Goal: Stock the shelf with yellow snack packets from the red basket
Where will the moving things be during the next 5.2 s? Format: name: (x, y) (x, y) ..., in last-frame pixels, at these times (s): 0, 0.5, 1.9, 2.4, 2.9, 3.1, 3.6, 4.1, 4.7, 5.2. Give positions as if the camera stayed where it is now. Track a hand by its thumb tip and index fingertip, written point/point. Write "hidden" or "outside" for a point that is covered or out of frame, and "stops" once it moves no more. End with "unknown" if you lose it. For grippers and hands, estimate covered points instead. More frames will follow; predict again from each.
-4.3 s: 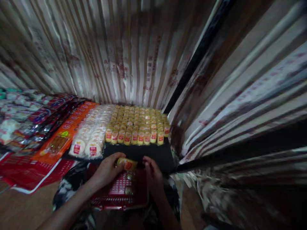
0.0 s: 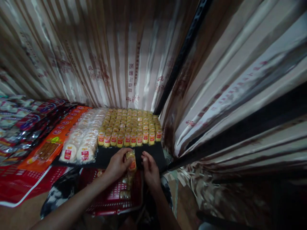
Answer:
yellow snack packet: (131, 160) (159, 139) stops
yellow snack packet: hidden hidden hidden hidden hidden (118, 183) (120, 178) (129, 174) (137, 165) (146, 157)
left hand: (131, 159)/(133, 152) (159, 140)/(162, 135) (121, 190)/(127, 190) unknown
right hand: (144, 159)/(143, 153) (161, 155)/(163, 146) (141, 169)/(138, 165) unknown

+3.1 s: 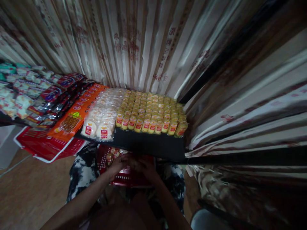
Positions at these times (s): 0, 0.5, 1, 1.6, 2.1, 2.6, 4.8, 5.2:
yellow snack packet: (133, 164) (138, 161) (149, 160) (158, 153) (166, 147) (175, 135) stops
right hand: (138, 165)/(136, 161) (148, 163)/(145, 156) (162, 160)/(154, 155) (162, 160)/(163, 150) (175, 147)/(180, 142) (180, 141)/(181, 134) unknown

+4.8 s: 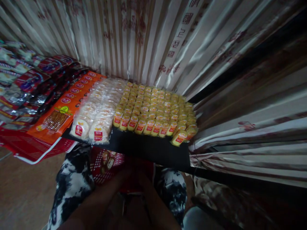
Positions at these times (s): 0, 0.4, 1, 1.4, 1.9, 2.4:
yellow snack packet: hidden hidden (142, 172) (151, 173) (160, 170) (172, 167)

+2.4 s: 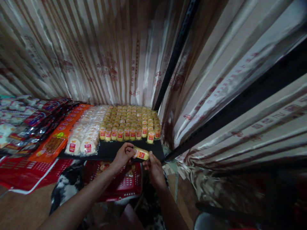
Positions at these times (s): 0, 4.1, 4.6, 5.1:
yellow snack packet: (141, 154) (158, 137) stops

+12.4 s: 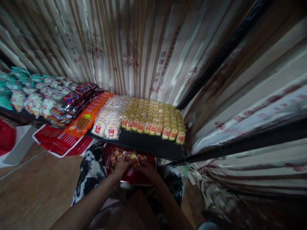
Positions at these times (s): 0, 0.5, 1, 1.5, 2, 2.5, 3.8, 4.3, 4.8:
yellow snack packet: (134, 160) (141, 163) (147, 153) (160, 140) (160, 135) stops
left hand: (134, 159)/(131, 154) (134, 161)/(136, 155) (146, 155)/(147, 153) (159, 141)/(159, 139) (158, 137)/(158, 134) (158, 137)/(158, 133) unknown
right hand: (136, 165)/(135, 160) (146, 164)/(145, 157) (154, 155)/(157, 149) (164, 151)/(164, 142) (163, 145)/(161, 137) (163, 145)/(162, 136) (137, 156)/(136, 156) unknown

